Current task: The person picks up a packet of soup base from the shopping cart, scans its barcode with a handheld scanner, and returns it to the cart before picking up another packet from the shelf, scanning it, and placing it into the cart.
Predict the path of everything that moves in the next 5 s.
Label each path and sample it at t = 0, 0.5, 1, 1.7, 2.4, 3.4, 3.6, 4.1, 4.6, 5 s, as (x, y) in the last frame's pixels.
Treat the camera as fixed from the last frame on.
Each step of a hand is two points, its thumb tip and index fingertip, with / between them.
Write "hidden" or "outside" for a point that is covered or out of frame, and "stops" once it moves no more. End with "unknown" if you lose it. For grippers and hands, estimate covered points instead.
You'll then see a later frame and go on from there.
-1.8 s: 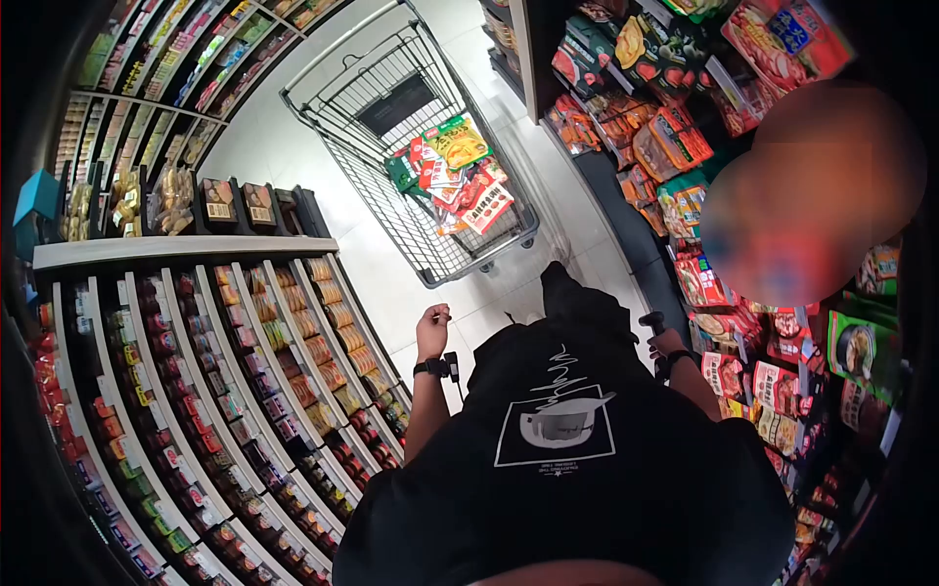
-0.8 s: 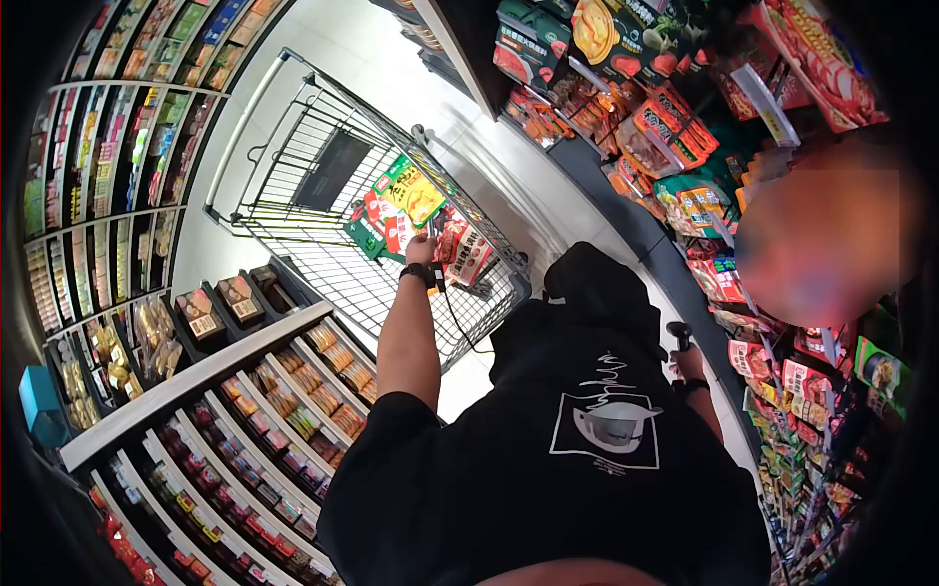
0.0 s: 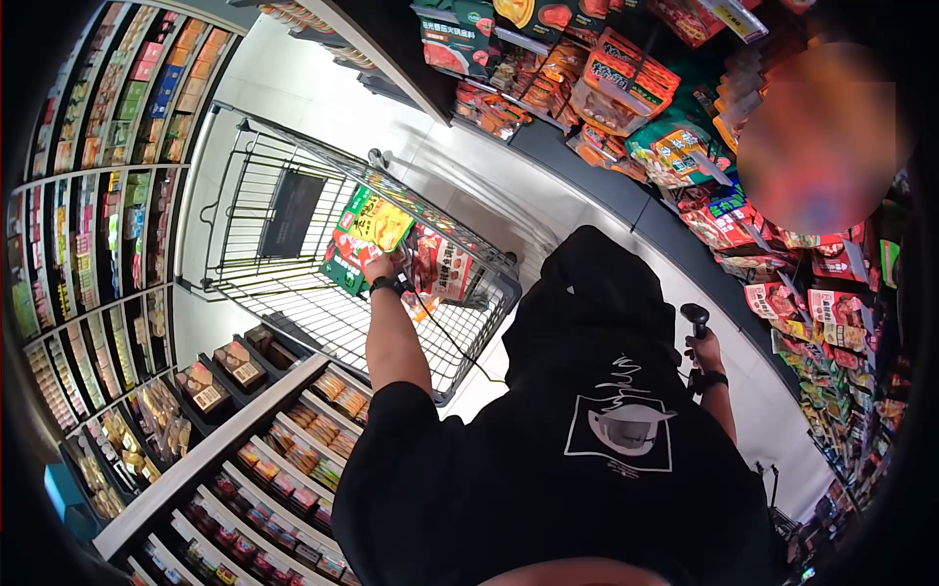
green and yellow soup base packet: (376, 220) (362, 291) (371, 417) (557, 488) (593, 553) (503, 408) (504, 420) (478, 412) (545, 402) (589, 431)
black handheld barcode scanner: (695, 316) (680, 358) (666, 359) (670, 509) outside (650, 549) (635, 544) (606, 527) (628, 521) (670, 519)
left hand: (384, 249)/(394, 258) (332, 301)/(330, 305) (307, 463)/(307, 459) (446, 450)/(445, 439) (571, 495)/(541, 527) (512, 458)/(519, 428) (505, 465)/(519, 434) (490, 454)/(503, 423) (540, 444)/(555, 411) (561, 464)/(581, 432)
right hand: (689, 340)/(694, 336) (675, 382)/(679, 373) (655, 387)/(658, 381) (638, 530)/(668, 512) outside (629, 575)/(650, 549) (616, 571)/(639, 538) (598, 557)/(621, 518) (614, 553)/(639, 519) (647, 546)/(668, 526)

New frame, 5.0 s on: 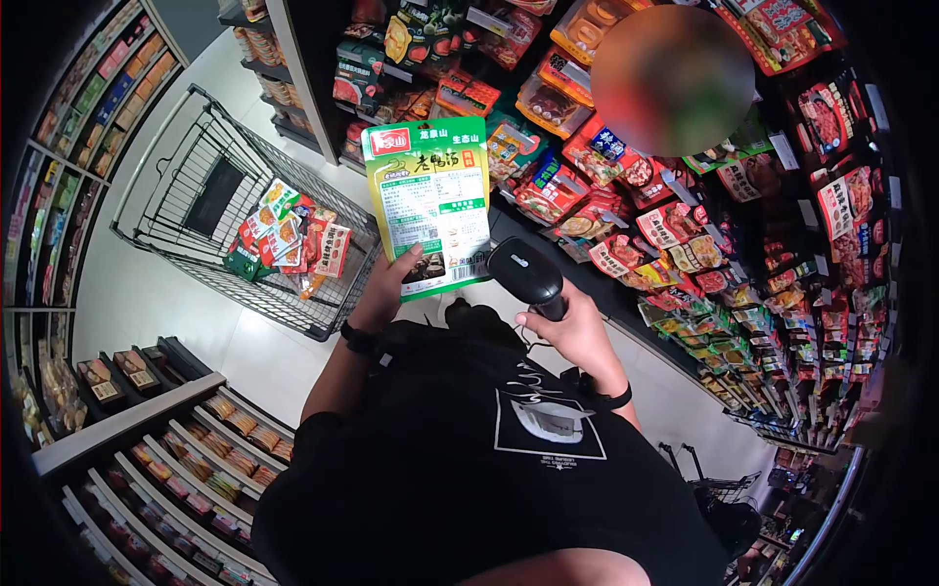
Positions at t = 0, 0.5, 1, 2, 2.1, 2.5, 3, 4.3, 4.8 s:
green and yellow soup base packet: (430, 207) (470, 254) (423, 271) (388, 278) (396, 269) (496, 229) (615, 242) (660, 214) (649, 198)
black handheld barcode scanner: (527, 274) (572, 250) (524, 251) (464, 284) (466, 298) (565, 295) (647, 280) (679, 271) (669, 248)
left hand: (418, 247)/(430, 236) (429, 302)/(441, 289) (394, 323)/(410, 306) (370, 334)/(382, 312) (379, 331)/(391, 308) (476, 293)/(475, 268) (594, 284)/(588, 269) (649, 239)/(638, 234) (637, 227)/(629, 218)
right hand: (525, 316)/(535, 295) (542, 285)/(547, 272) (498, 291)/(498, 270) (462, 326)/(463, 301) (472, 338)/(465, 307) (571, 320)/(572, 293) (633, 303)/(639, 282) (673, 283)/(669, 273) (661, 263)/(662, 248)

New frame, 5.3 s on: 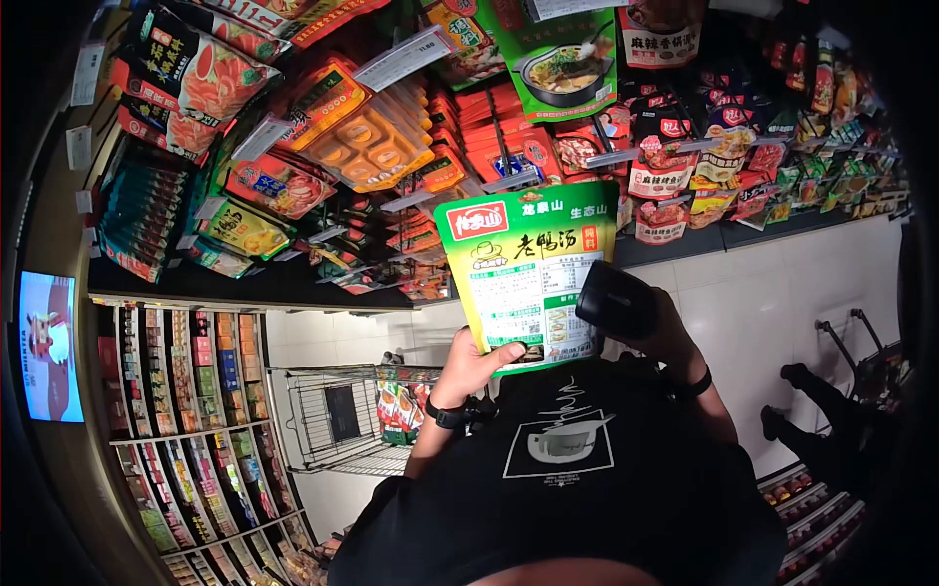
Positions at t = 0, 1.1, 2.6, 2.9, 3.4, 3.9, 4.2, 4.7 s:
green and yellow soup base packet: (531, 274) (488, 316) (484, 325) (481, 313) (458, 290) (449, 303) (444, 311) (435, 325)
black handheld barcode scanner: (618, 302) (595, 329) (580, 330) (552, 330) (546, 295) (473, 309) (469, 318) (462, 283)
left hand: (519, 347)/(523, 328) (474, 386)/(478, 367) (484, 391)/(487, 375) (483, 377)/(487, 363) (472, 341)/(471, 329) (502, 337)/(492, 323) (509, 344)/(501, 329) (465, 352)/(417, 332)
right hand: (604, 329)/(602, 284) (577, 364)/(561, 309) (565, 366)/(563, 335) (558, 352)/(551, 332) (542, 323)/(547, 294) (478, 328)/(482, 303) (473, 327)/(470, 306) (457, 313)/(456, 294)

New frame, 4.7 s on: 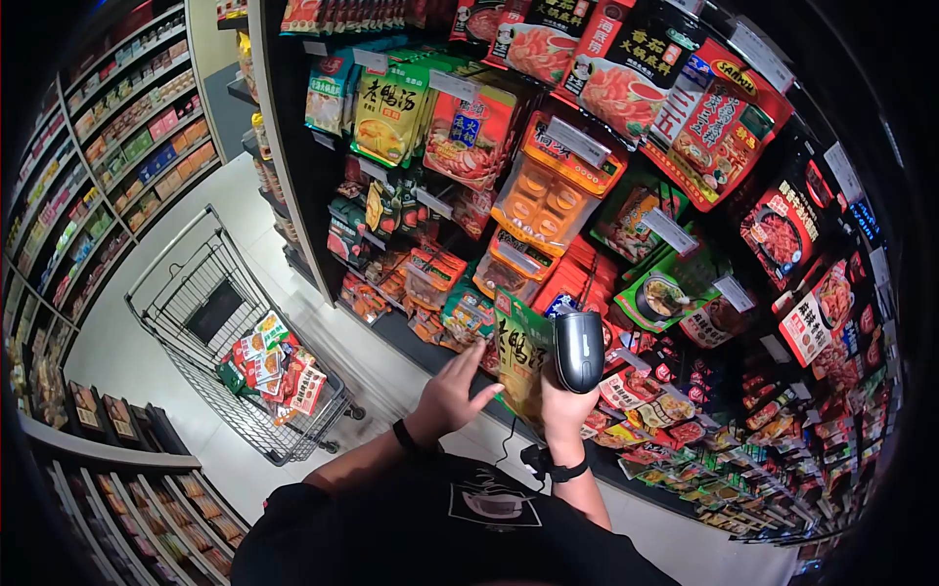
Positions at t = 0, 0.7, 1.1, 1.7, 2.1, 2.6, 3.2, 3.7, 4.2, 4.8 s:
green and yellow soup base packet: (521, 356) (438, 340) (361, 311) (314, 281) (344, 227) (390, 171) (393, 146) (381, 127) stops
black handheld barcode scanner: (578, 350) (529, 310) (487, 303) (428, 292) (470, 294) (499, 288) (513, 275) (469, 240) (469, 227) (467, 226)
left hand: (498, 390)/(481, 346) (417, 379)/(419, 362) (344, 350)/(345, 339) (298, 307)/(315, 302) (327, 254)/(341, 251) (363, 199)/(369, 194) (366, 171)/(369, 167) (355, 146)/(357, 143) stops
right hand: (549, 362)/(565, 352) (487, 331)/(502, 314) (463, 326)/(467, 302) (404, 313)/(411, 299) (452, 310)/(457, 301) (501, 303)/(501, 288) (513, 292)/(511, 279) (474, 251)/(476, 240) (473, 238)/(475, 227) (473, 237)/(475, 228)

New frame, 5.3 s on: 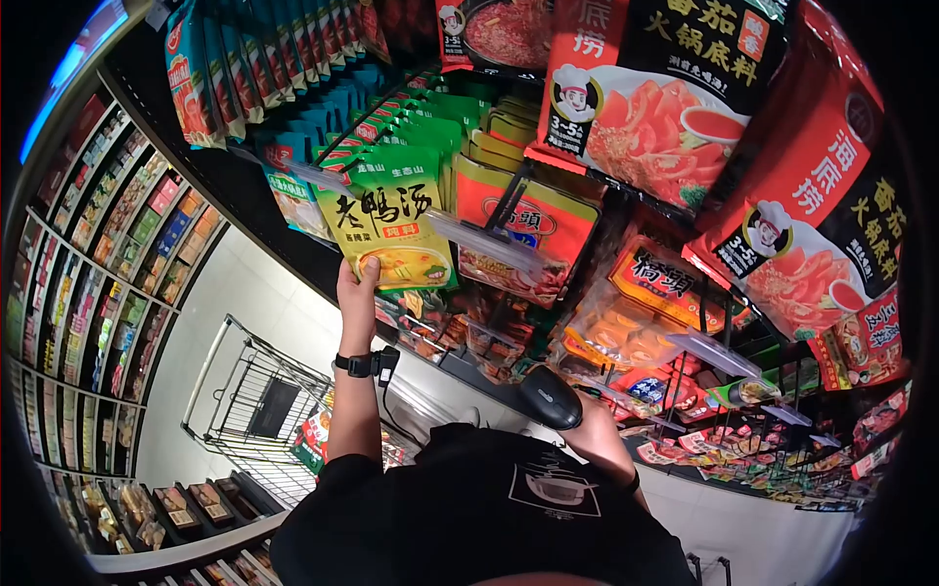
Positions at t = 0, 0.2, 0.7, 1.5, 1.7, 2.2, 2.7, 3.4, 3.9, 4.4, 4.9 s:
black handheld barcode scanner: (550, 398) (549, 406) (540, 428) (584, 464) (579, 456) (594, 467) (593, 477) (568, 506) (553, 527) (553, 548) (547, 533)
left hand: (373, 258)/(372, 248) (372, 273)/(369, 268) (424, 387)/(420, 378) (430, 476)/(424, 470) (438, 468)/(432, 466) (455, 492)/(451, 493) (459, 498)/(457, 493) (415, 515)/(405, 505) (408, 503)/(403, 495) (409, 508)/(406, 506) (408, 508)/(406, 508)
right hand: (558, 416)/(559, 397) (561, 424)/(559, 404) (552, 444)/(556, 433) (582, 480)/(586, 479) (584, 470)/(585, 469) (594, 484)/(598, 479) (592, 493)/(597, 491) (572, 524)/(576, 517) (558, 543)/(563, 535) (550, 564)/(554, 560) (540, 552)/(548, 547)

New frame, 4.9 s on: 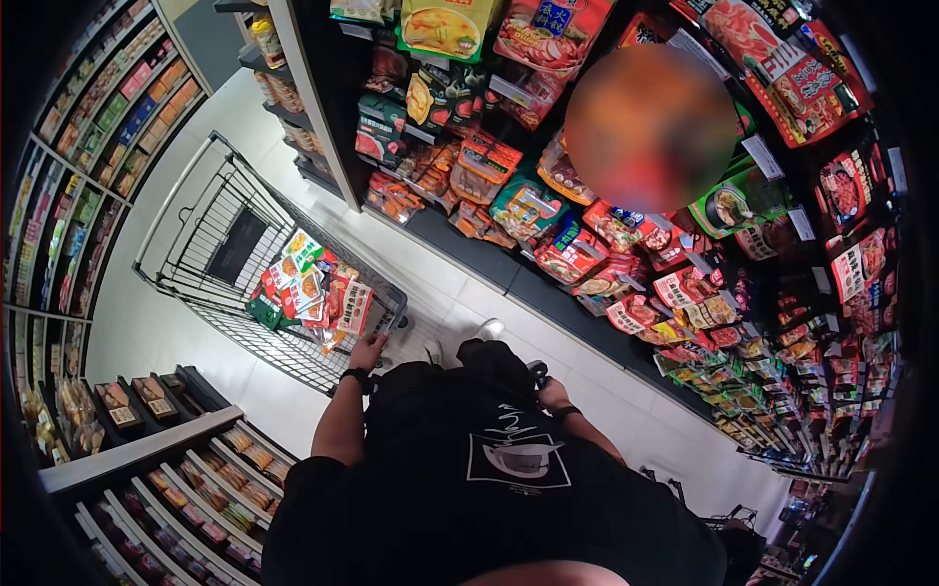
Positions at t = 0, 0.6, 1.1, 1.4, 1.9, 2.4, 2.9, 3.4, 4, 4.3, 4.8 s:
black handheld barcode scanner: (537, 371) (533, 363) (533, 354) (535, 356) (534, 355) (536, 354) (537, 351) (527, 344) (540, 357) (546, 359) (580, 383)
right hand: (531, 393)/(538, 391) (529, 380)/(537, 380) (532, 374)/(540, 372) (533, 374)/(540, 372) (532, 374)/(540, 372) (532, 373)/(540, 370) (533, 371)/(539, 368) (527, 365)/(535, 360) (540, 378)/(545, 374) (547, 373)/(550, 377) (574, 397)/(578, 399)

